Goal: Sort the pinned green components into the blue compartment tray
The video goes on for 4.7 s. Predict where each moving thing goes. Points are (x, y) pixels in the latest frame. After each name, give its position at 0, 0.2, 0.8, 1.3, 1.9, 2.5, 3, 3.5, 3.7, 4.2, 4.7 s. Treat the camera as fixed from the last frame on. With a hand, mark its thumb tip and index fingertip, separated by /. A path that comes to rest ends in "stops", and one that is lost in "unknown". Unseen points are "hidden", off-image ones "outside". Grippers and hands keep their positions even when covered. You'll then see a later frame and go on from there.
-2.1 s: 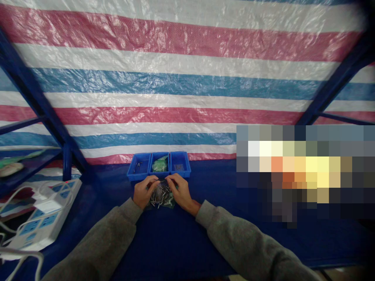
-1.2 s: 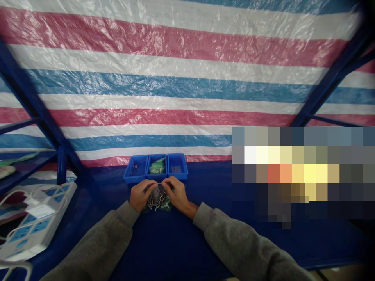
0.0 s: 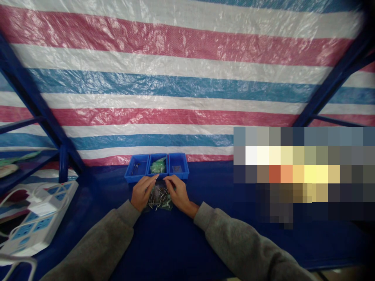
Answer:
left hand: (154, 183)/(159, 176) (154, 183)/(160, 176) (157, 184)/(157, 180) (156, 183)/(157, 187) (157, 184)/(156, 186) (156, 183)/(155, 184) (156, 184)/(156, 185) (156, 184)/(156, 188) (157, 185)/(158, 185) (153, 183)/(155, 180) (156, 184)/(156, 184)

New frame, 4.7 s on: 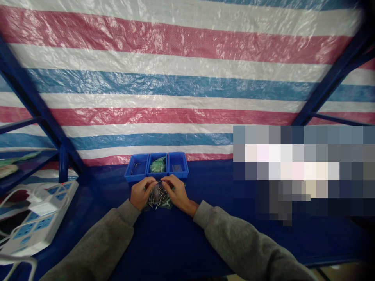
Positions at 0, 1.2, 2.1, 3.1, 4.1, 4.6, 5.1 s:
small metal pin: (159, 181) (160, 181) (160, 181) (136, 165) stops
left hand: (156, 183)/(156, 183) (156, 183)/(157, 183) (156, 183)/(157, 182) (151, 177)/(151, 176) (157, 191)/(156, 185) (159, 189)/(157, 187) (156, 180)/(156, 182)

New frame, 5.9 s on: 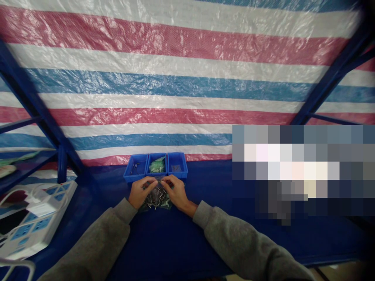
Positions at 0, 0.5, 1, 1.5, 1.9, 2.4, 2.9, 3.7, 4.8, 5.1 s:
small clear plastic bag: (159, 183) (159, 184) (160, 182) (158, 178) (160, 183) (161, 183) (158, 186) (172, 162) (175, 167) (175, 167)
left hand: (157, 183)/(157, 183) (158, 185)/(158, 184) (158, 186)/(159, 185) (157, 183)/(153, 175) (158, 185)/(159, 183) (158, 184)/(158, 185) (156, 182)/(156, 187) (149, 178)/(151, 177) (152, 204)/(155, 185) (153, 202)/(155, 185)
right hand: (163, 183)/(162, 183) (165, 183)/(162, 183) (164, 184)/(162, 186) (165, 183)/(161, 176) (165, 182)/(163, 184) (165, 182)/(160, 181) (162, 186)/(160, 186) (177, 164)/(176, 162) (160, 203)/(162, 183) (158, 201)/(161, 182)

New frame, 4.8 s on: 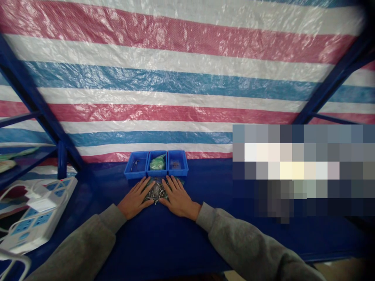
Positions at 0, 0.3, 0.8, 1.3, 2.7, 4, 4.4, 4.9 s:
bagged green component: hidden hidden hidden (157, 183) (157, 173) (160, 181) (158, 178) (161, 180)
left hand: (152, 201)/(155, 183) (154, 199)/(156, 182) (154, 200)/(155, 181) (151, 188)/(154, 181) (158, 175)/(156, 166) (159, 182)/(159, 177) (156, 178)/(153, 171) (161, 186)/(161, 177)
right hand: (160, 200)/(163, 181) (159, 198)/(162, 179) (159, 199)/(163, 179) (161, 189)/(163, 179) (163, 178)/(162, 181) (166, 179)/(164, 178) (166, 181)/(161, 173) (167, 179)/(165, 179)

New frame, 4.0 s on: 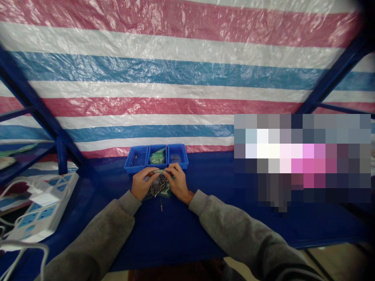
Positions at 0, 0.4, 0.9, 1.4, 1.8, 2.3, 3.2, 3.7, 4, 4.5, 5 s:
bagged green component: (159, 175) (157, 172) (160, 174) (157, 167) (156, 170) (160, 173) (160, 173) (156, 166) (158, 171) (157, 170) (157, 166)
left hand: (158, 175)/(159, 171) (155, 172)/(152, 165) (160, 180)/(161, 171) (156, 173)/(151, 160) (156, 171)/(153, 162) (157, 174)/(158, 172) (158, 176)/(159, 171) (155, 171)/(150, 162) (156, 173)/(156, 168) (157, 174)/(155, 169) (154, 172)/(153, 166)
right hand: (165, 173)/(163, 172) (166, 175)/(160, 167) (167, 173)/(164, 172) (170, 171)/(165, 164) (165, 175)/(161, 167) (166, 173)/(163, 173) (165, 173)/(163, 173) (166, 174)/(161, 168) (164, 173)/(161, 171) (165, 173)/(162, 169) (168, 172)/(162, 164)

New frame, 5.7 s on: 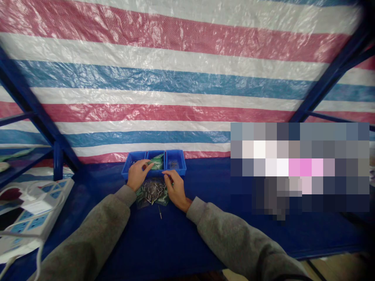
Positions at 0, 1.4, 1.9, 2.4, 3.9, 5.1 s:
long silver pin: (160, 214) hidden hidden (155, 193) hidden hidden
left hand: (153, 165)/(152, 163) (150, 175)/(152, 173) (151, 176)/(153, 174) (149, 175)/(151, 173) (154, 183)/(155, 183) (153, 183)/(156, 181)
right hand: (167, 176)/(162, 173) (156, 221)/(155, 209) (160, 213)/(156, 208) (161, 196)/(155, 196) (162, 179)/(160, 179) (160, 181)/(159, 186)

